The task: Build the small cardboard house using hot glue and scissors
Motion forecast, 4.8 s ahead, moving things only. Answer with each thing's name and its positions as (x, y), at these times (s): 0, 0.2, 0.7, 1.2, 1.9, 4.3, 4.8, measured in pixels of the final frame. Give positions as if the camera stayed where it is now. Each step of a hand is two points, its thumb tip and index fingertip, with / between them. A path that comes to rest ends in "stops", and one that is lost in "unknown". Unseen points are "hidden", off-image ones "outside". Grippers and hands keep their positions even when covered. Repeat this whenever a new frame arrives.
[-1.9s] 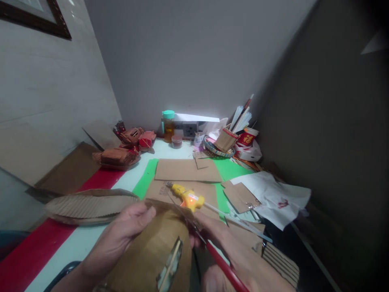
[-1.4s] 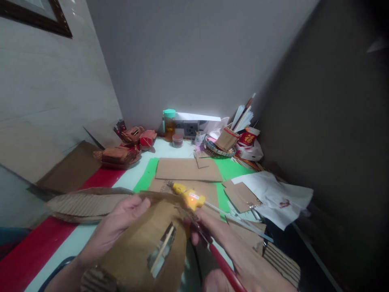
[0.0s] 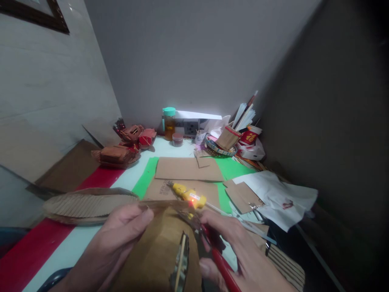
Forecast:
small cardboard house: (161, 250) (159, 250) (156, 250) (146, 255) (154, 257) hidden hidden
red-handled scissors: (211, 246) (210, 246) (213, 251) (207, 248) (206, 253) (205, 234) (208, 236)
left hand: (159, 211)/(160, 204) (160, 210)/(162, 204) (161, 211)/(161, 204) (153, 206)/(159, 209) (161, 213)/(166, 221) unknown
right hand: (192, 261)/(214, 252) (198, 253)/(207, 258) (213, 253)/(223, 269) (207, 253)/(220, 264) (185, 267)/(189, 230) (182, 261)/(204, 250) (198, 258)/(197, 237)

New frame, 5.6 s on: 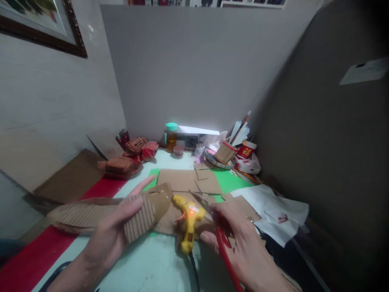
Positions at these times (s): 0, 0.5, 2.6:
small cardboard house: (145, 213) (164, 222) (164, 246)
red-handled scissors: (219, 231) (210, 231) (209, 230)
left hand: (142, 193)/(150, 178) (171, 228)/(170, 194) (131, 267)/(131, 241)
right hand: (202, 227)/(208, 221) (203, 231)/(205, 219) (205, 227)/(206, 211)

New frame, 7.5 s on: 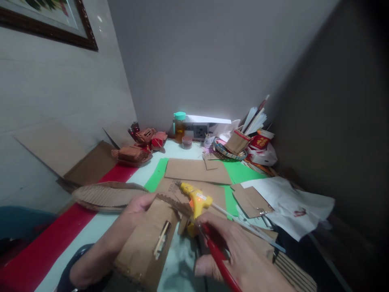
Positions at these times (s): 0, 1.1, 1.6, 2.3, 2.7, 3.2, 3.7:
small cardboard house: hidden hidden (156, 243) (163, 252) (160, 256) (152, 256) (163, 263)
red-handled scissors: (208, 245) hidden (211, 251) (210, 251) (209, 254) (205, 254) (200, 255)

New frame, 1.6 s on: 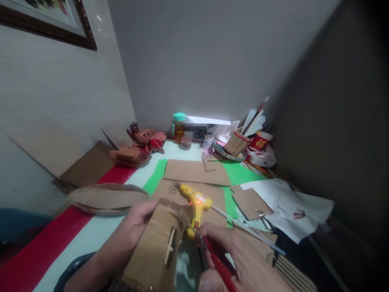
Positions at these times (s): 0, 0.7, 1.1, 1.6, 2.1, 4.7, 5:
small cardboard house: (155, 247) (162, 257) (159, 261) (151, 262) (162, 269) (129, 286) (130, 283)
red-handled scissors: (211, 255) (210, 256) (209, 258) (205, 258) (199, 259) (211, 270) (233, 271)
left hand: (181, 223)/(184, 226) (181, 240)/(191, 238) (181, 235)/(189, 234) (174, 240)/(184, 242) (184, 252)/(189, 240) (180, 260)/(183, 268) unknown
right hand: (191, 276)/(202, 261) (184, 289)/(208, 269) (190, 275)/(204, 273) (196, 260)/(201, 277) (184, 277)/(188, 269) (230, 267)/(193, 291) (270, 253)/(208, 263)

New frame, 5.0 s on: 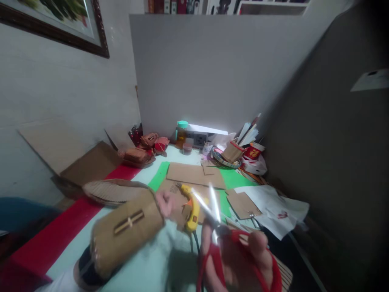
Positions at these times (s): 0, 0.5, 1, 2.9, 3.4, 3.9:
small cardboard house: (150, 244) (151, 244) (151, 243) (164, 235) (173, 249) (162, 271)
red-handled scissors: (225, 243) (216, 229) (201, 237) (202, 238) (218, 220) (205, 228)
right hand: (251, 229)/(205, 241) (220, 219)/(198, 228) (193, 255)/(187, 222) (195, 235)/(199, 251) (198, 219)/(201, 215) (190, 232)/(192, 227)

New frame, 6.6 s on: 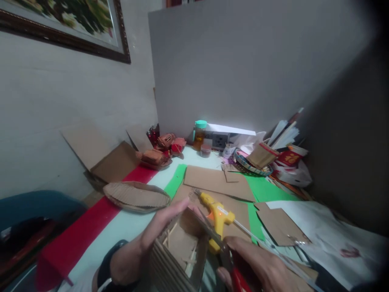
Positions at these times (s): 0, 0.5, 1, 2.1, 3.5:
small cardboard house: (179, 250) hidden hidden (171, 208) hidden
red-handled scissors: (242, 258) (248, 251) hidden (257, 200) (257, 200)

